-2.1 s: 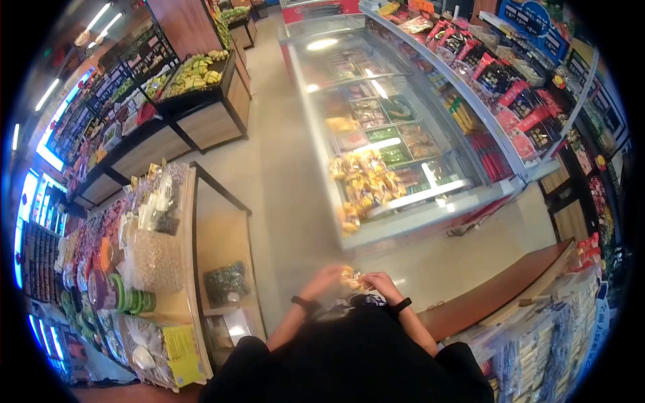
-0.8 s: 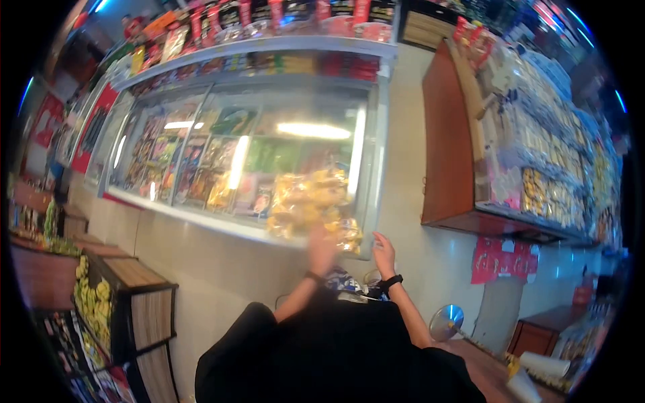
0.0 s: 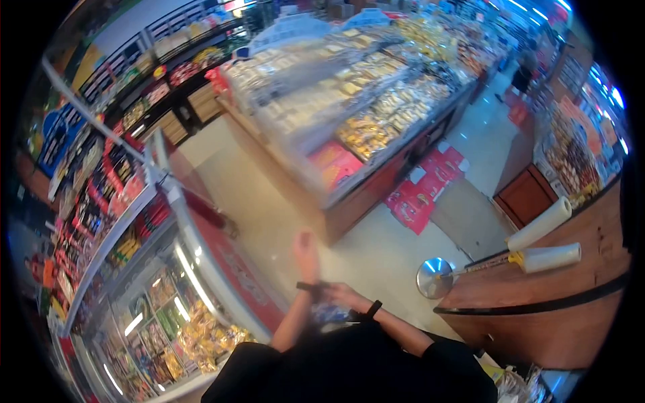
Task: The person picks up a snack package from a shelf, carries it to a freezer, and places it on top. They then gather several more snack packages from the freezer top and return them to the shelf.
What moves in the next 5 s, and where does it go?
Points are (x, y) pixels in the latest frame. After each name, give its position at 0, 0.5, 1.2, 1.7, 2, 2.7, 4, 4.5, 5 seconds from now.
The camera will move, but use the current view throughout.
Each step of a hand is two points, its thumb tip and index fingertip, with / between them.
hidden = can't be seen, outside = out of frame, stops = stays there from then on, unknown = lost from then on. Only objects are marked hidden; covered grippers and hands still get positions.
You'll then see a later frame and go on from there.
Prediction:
yellow snack package: hidden hidden hidden (369, 146) (370, 145) (359, 181) (243, 343) (220, 338) (222, 340)
left hand: (312, 236)/(311, 235) (377, 203)/(376, 199) (356, 163)/(357, 165) (354, 154)/(352, 153) (362, 136)/(357, 136) (352, 182)/(352, 185) (247, 356)/(242, 353) (223, 349)/(215, 345) (216, 355)/(208, 348)
right hand: (324, 293)/(319, 294) (367, 250)/(363, 251) (394, 168)/(392, 169) (379, 141)/(376, 136) (378, 142)/(373, 140) (369, 172)/(367, 176) (250, 326)/(253, 329) (225, 329)/(224, 329) (230, 342)/(227, 335)

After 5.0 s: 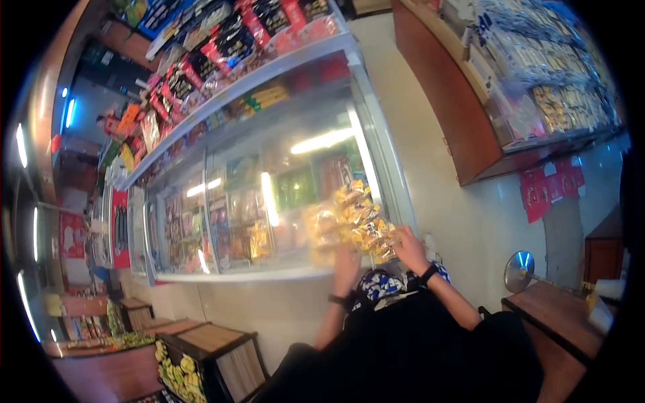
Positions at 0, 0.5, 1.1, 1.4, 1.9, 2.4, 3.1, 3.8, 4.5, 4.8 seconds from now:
yellow snack package: hidden hidden hidden hidden hidden hidden (556, 98) (547, 172) (504, 238) (454, 242)
left hand: (359, 255)/(350, 242) (437, 228)/(439, 223) (545, 209)/(544, 209) (559, 190)/(559, 190) (560, 140)/(560, 143) (549, 129)/(547, 129) (553, 98)/(548, 95) (539, 180)/(536, 183) (496, 258)/(492, 254) (448, 260)/(444, 256)
right hand: (395, 246)/(395, 236) (464, 249)/(464, 242) (539, 244)/(537, 241) (548, 227)/(546, 225) (577, 173)/(572, 171) (574, 144)/(570, 144) (564, 103)/(561, 100) (548, 157)/(544, 160) (507, 221)/(500, 225) (458, 221)/(450, 223)

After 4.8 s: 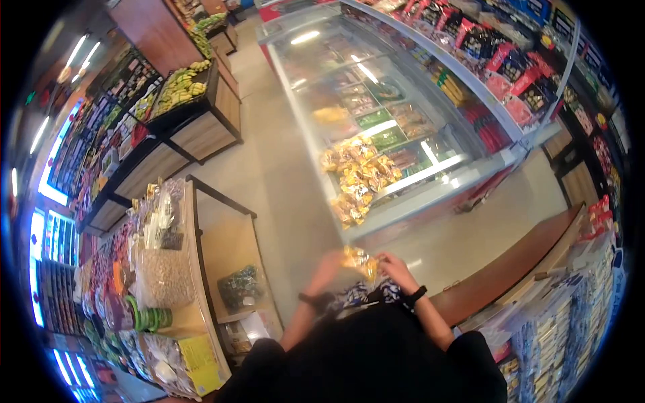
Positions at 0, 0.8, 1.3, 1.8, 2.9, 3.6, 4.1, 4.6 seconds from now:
yellow snack package: (360, 262) (353, 185) (351, 192) hidden hidden hidden hidden hidden
yellow snack package: hidden hidden hidden hidden hidden outside outside (452, 392)
left hand: (343, 256)/(346, 255) (342, 175)/(347, 176) (343, 171)/(351, 168) (394, 242)/(401, 246) outside (494, 398)/(494, 397) (491, 399)/(490, 398) (448, 384)/(449, 380)
right hand: (380, 264)/(377, 258) (358, 199)/(367, 192) (358, 217)/(367, 214) (385, 295)/(389, 293) outside outside outside (459, 398)/(461, 395)

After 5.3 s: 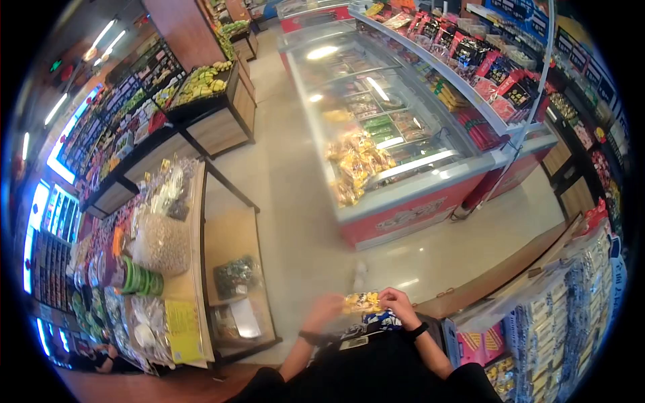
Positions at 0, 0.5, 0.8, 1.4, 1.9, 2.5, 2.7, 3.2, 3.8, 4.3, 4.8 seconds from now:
yellow snack package: (362, 302) (349, 214) (366, 169) (369, 154) hidden hidden hidden hidden hidden hidden hidden
left hand: (339, 301)/(341, 299) (333, 209)/(332, 208) (353, 155)/(358, 155) (358, 144)/(364, 141) (350, 170)/(356, 175) (375, 313)/(375, 318) (379, 351)/(378, 354) (432, 399)/(432, 399) (468, 399)/(467, 401) outside outside/(479, 402)
right hand: (382, 303)/(380, 299) (369, 220)/(368, 215) (378, 184)/(377, 183) (371, 171)/(379, 171) (365, 229)/(366, 227) (341, 343)/(344, 338) (336, 366)/(341, 362) outside outside outside outside

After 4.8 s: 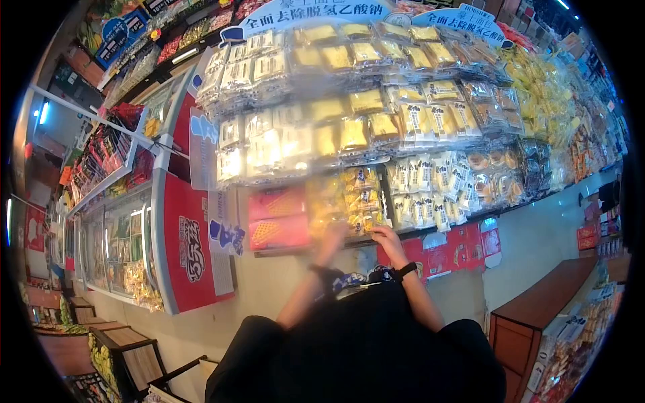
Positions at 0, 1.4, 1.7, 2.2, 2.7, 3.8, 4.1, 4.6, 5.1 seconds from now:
yellow snack package: (362, 225) (204, 326) (179, 320) (142, 298) (135, 286) hidden hidden hidden hidden
left hand: (348, 229)/(350, 225) (203, 336)/(198, 333) (174, 332)/(170, 329) (136, 306)/(134, 303) (129, 290)/(130, 286) (137, 289)/(137, 284) (175, 295)/(176, 290) (244, 290)/(249, 288) (284, 246)/(288, 242)
right hand: (374, 236)/(371, 231) (206, 315)/(202, 313) (184, 307)/(182, 306) (146, 290)/(146, 288) (139, 287)/(140, 282) (178, 310)/(178, 306) (211, 326)/(212, 323) (269, 340)/(269, 335) (312, 295)/(312, 289)

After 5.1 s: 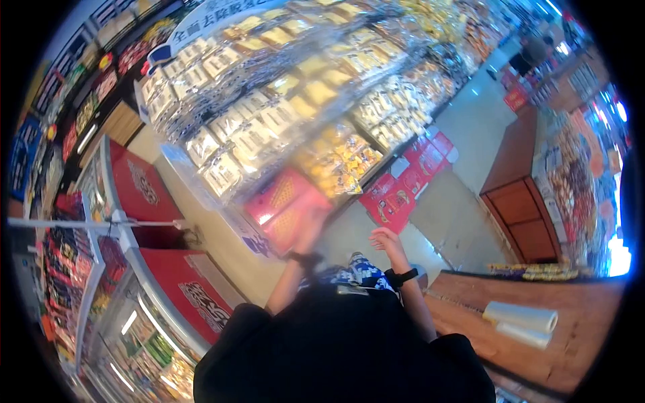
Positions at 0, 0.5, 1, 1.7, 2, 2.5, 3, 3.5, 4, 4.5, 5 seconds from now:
yellow snack package: hidden (339, 183) (346, 185) (310, 274) (291, 350) (287, 390) (239, 400) (223, 395) (215, 392) (213, 398) (210, 397)
left hand: (325, 213)/(324, 209) (334, 199)/(333, 198) (342, 203)/(341, 200) (305, 290)/(306, 290) (297, 363)/(293, 358) (296, 399)/(291, 395) outside (222, 399)/(223, 395) (215, 400)/(215, 399) outside (199, 402)/(196, 399)
right hand: (379, 235)/(374, 232) (364, 192)/(360, 184) (362, 185)/(357, 178) (317, 262)/(317, 259) (291, 336)/(289, 335) (282, 380)/(279, 378) (236, 391)/(235, 388) (221, 396)/(220, 389) (214, 395)/(215, 387) (217, 398)/(219, 392) (230, 365)/(230, 360)

